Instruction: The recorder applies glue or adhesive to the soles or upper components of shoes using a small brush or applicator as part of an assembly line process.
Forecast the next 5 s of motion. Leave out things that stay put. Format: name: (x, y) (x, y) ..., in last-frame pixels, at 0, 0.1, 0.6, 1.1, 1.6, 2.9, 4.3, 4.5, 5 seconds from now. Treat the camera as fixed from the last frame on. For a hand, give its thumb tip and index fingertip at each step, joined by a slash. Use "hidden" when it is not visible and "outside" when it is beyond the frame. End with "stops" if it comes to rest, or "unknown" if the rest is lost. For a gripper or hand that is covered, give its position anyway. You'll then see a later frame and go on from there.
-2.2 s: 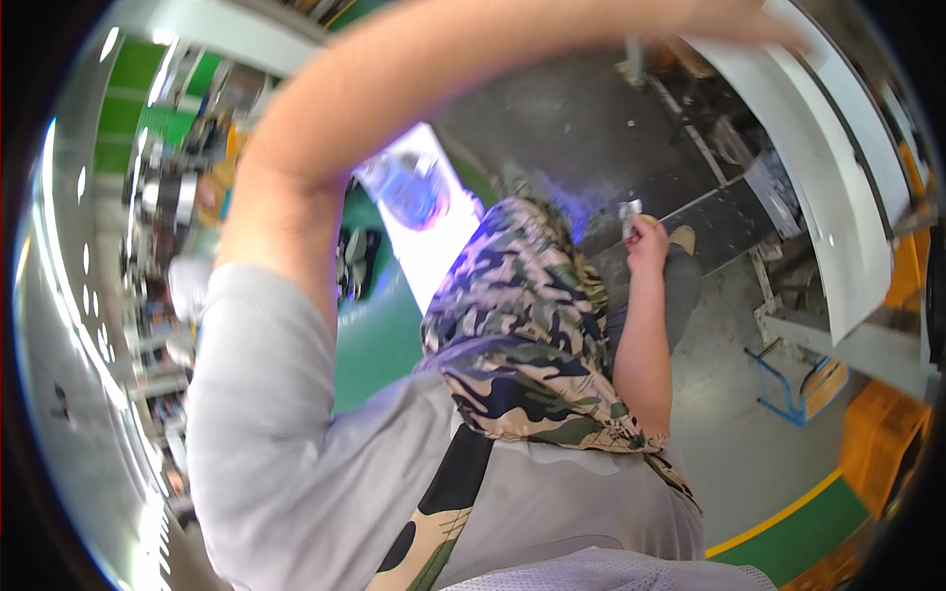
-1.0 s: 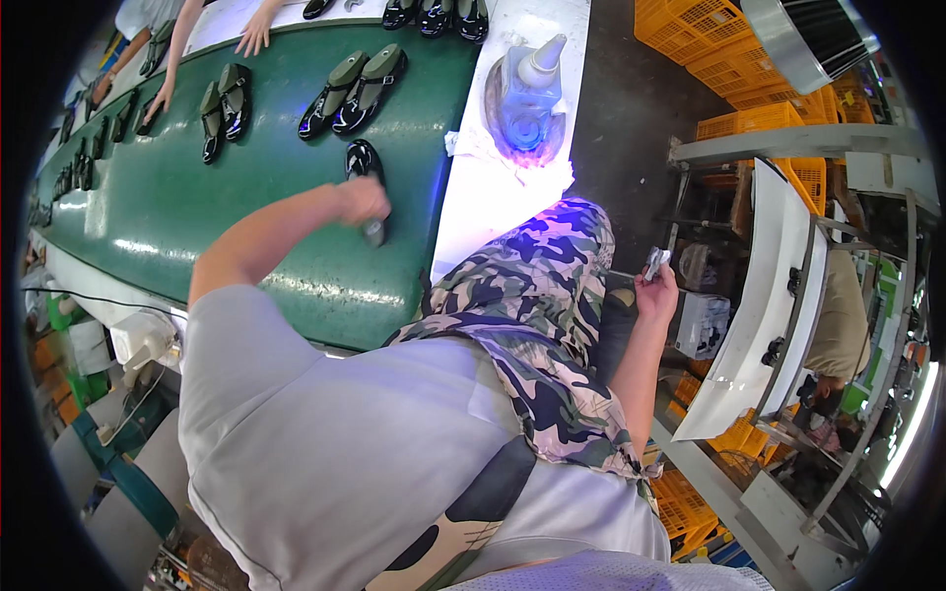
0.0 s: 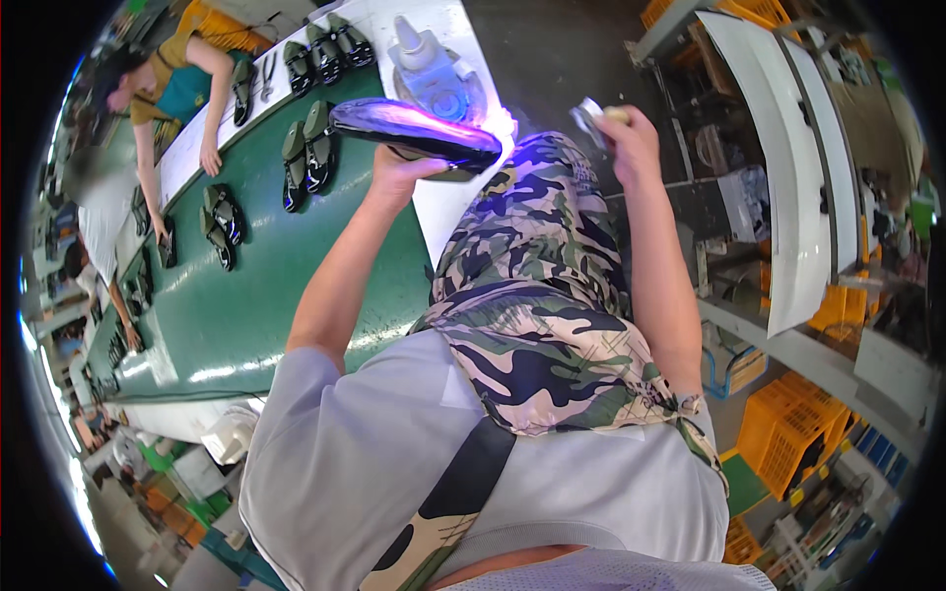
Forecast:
small glue applicator brush: (597, 120) (564, 97) (561, 110) (562, 107) (562, 75) (577, 167) (633, 190) (638, 185) (636, 194)
black patent shoe: (415, 136) (452, 148) (494, 183) (505, 152) (498, 164) (481, 145) hidden hidden hidden
left hand: (442, 166)/(433, 125) (476, 163)/(470, 119) (495, 156)/(505, 127) (503, 171)/(508, 131) (491, 201)/(513, 157) (469, 142)/(486, 113) unknown
right hand: (601, 125)/(610, 122) (564, 104)/(577, 99) (555, 112)/(568, 107) (556, 111)/(569, 104) (558, 83)/(575, 79) (574, 170)/(587, 167) (634, 184)/(636, 190) (638, 180)/(638, 185) (639, 192)/(644, 196)

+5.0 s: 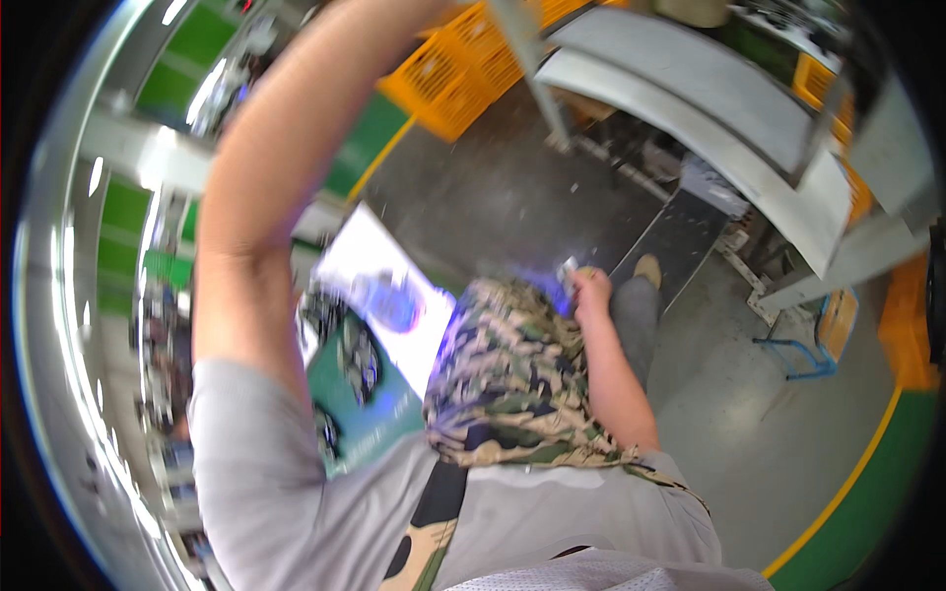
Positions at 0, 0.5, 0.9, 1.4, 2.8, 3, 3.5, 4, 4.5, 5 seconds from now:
small glue applicator brush: (572, 276) (596, 270) (592, 250) (587, 241) (490, 252) (451, 252) (419, 262) (397, 279) (394, 268) (409, 293)
black patent shoe: (362, 355) (362, 355) (362, 339) (360, 352) (368, 366) (370, 314) (356, 340) (389, 324) (411, 325) (396, 330)
left hand: outside (396, 381)/(379, 375) (381, 334)/(359, 330) (375, 347)/(362, 342) (374, 378)/(384, 354) (384, 320)/(384, 296) (384, 321)/(371, 295) (421, 328)/(401, 295) (426, 357)/(424, 325) (410, 353)/(427, 316)
right hand: (574, 273)/(581, 272) (598, 260)/(598, 262) (594, 239)/(595, 241) (590, 230)/(590, 232) (488, 242)/(496, 242) (451, 247)/(460, 242) (415, 262)/(425, 254) (393, 282)/(402, 273) (394, 271)/(402, 263) (411, 298)/(415, 290)

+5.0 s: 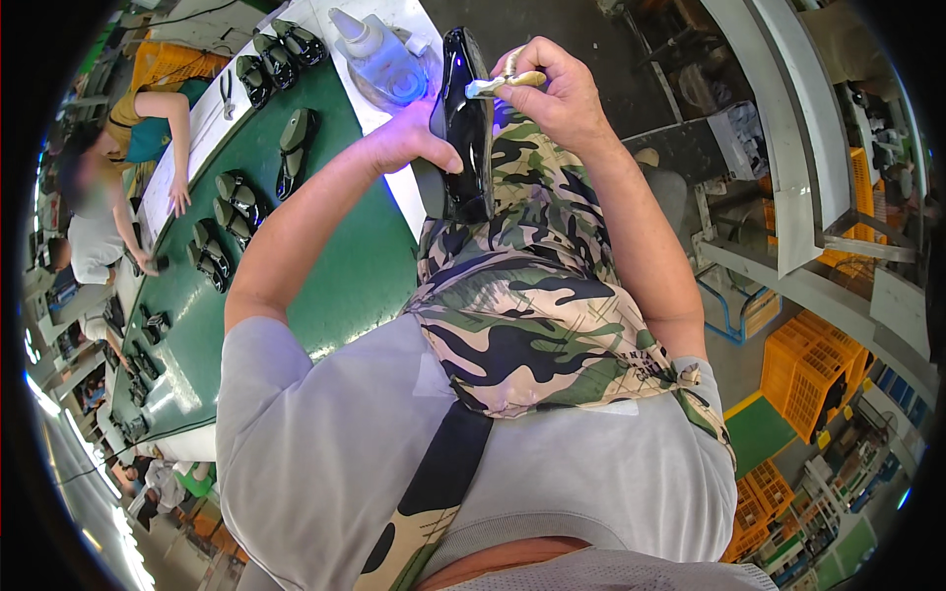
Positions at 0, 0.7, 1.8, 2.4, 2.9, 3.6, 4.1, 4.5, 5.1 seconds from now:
small glue applicator brush: (504, 83) (544, 115) (626, 90) (657, 125) (651, 126) (663, 137) (648, 120) (610, 94) (558, 69)
black patent shoe: (461, 130) (430, 98) (578, 27) outside outside outside stops
black patent shoe: (296, 152) (296, 152) (296, 152) hidden hidden (322, 125) (327, 190) (333, 208) (378, 108)
left hand: (456, 168)/(489, 120) (431, 106)/(438, 71) (601, 74)/(591, 30) unknown
right hand: (503, 90)/(519, 83) (541, 124)/(562, 118) (628, 88)/(635, 95) (661, 121)/(663, 131) (655, 126)/(658, 128) (673, 131)/(670, 131) (662, 112)/(658, 111) (618, 83)/(619, 86) (561, 68)/(572, 65)

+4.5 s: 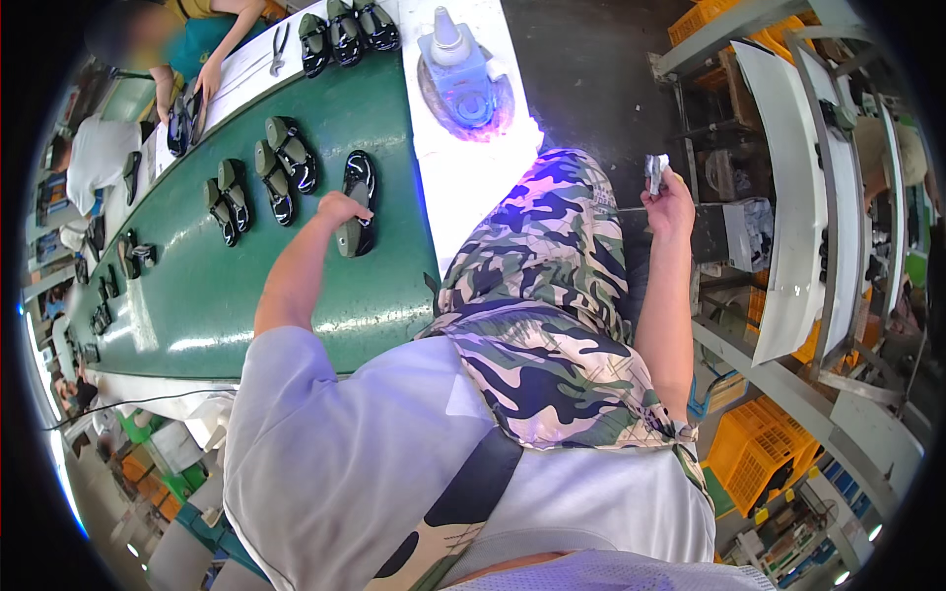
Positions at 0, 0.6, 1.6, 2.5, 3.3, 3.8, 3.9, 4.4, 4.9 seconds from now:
small glue applicator brush: (656, 174) (627, 144) (604, 147) (597, 141) (623, 187) (637, 166) (650, 159) (663, 218) (665, 212)
black patent shoe: (356, 202) (463, 132) (560, 188) (560, 200) (556, 157) (617, 136) (641, 139) hidden hidden
left hand: (367, 216)/(344, 208) (458, 145)/(460, 110) (537, 188)/(550, 148) (529, 211)/(554, 171) (519, 145)/(533, 120) (588, 162)/(574, 109) (603, 160)/(593, 104) unknown
right hand: (666, 167)/(666, 169) (630, 145)/(640, 145) (600, 147)/(614, 142) (594, 146)/(613, 146) (620, 192)/(633, 191) (632, 164)/(644, 170) (649, 161)/(659, 167) (668, 212)/(669, 219) (667, 209)/(670, 215)

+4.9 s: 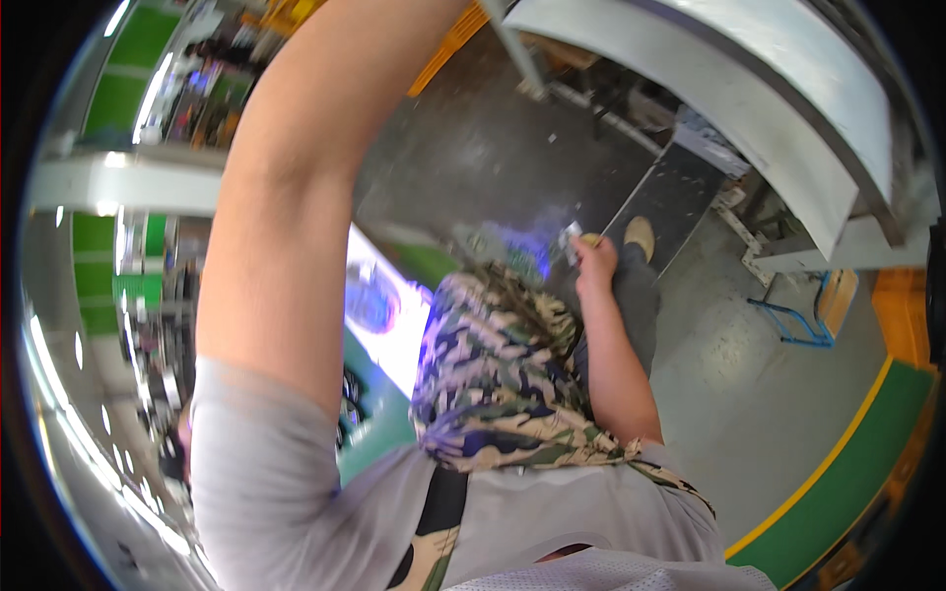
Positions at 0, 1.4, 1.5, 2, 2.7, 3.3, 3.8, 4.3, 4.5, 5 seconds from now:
small glue applicator brush: (576, 241) (557, 230) (554, 223) (545, 237) (462, 256) (376, 298) (376, 314) (346, 316) (347, 307) (380, 330)
black patent shoe: hidden (349, 364) (349, 366) (355, 411) (320, 392) (314, 392) (336, 394) (352, 371) (352, 376) (352, 381)
left hand: outside (363, 358)/(359, 341) (361, 366)/(359, 348) (374, 418)/(366, 415) (344, 391)/(331, 386) (376, 361)/(350, 342) (381, 357)/(358, 336) (404, 373)/(391, 342) (401, 390)/(398, 353) (387, 381)/(401, 343)
right hand: (575, 236)/(585, 237) (555, 218)/(559, 219) (554, 213)/(559, 213) (544, 225)/(546, 227) (456, 250)/(466, 245) (374, 304)/(379, 292) (370, 319)/(380, 307) (343, 325)/(349, 310) (346, 312)/(352, 302) (382, 333)/(386, 324)

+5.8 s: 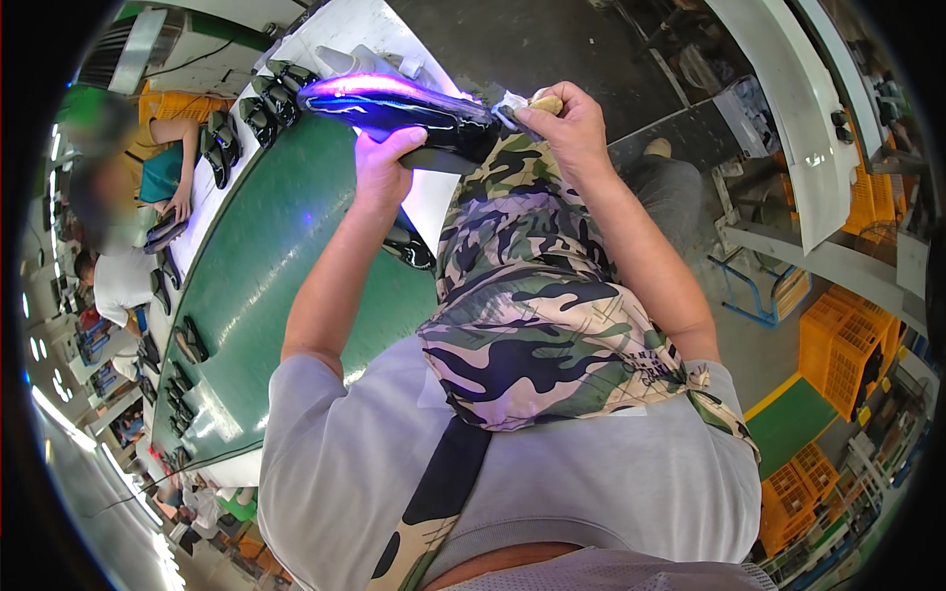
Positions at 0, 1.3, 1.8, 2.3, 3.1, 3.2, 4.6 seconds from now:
small glue applicator brush: (525, 111) (652, 116) (633, 130) (642, 132) (472, 89) (442, 91) (444, 92)
black patent shoe: (406, 247) (406, 247) (406, 247) (406, 247) (370, 244) (350, 264) (324, 206)
right hand: (519, 113)/(533, 108) (652, 112)/(657, 119) (631, 122)/(638, 128) (651, 125)/(651, 129) (474, 89)/(481, 84) (446, 87)/(449, 82) (446, 88)/(456, 87)

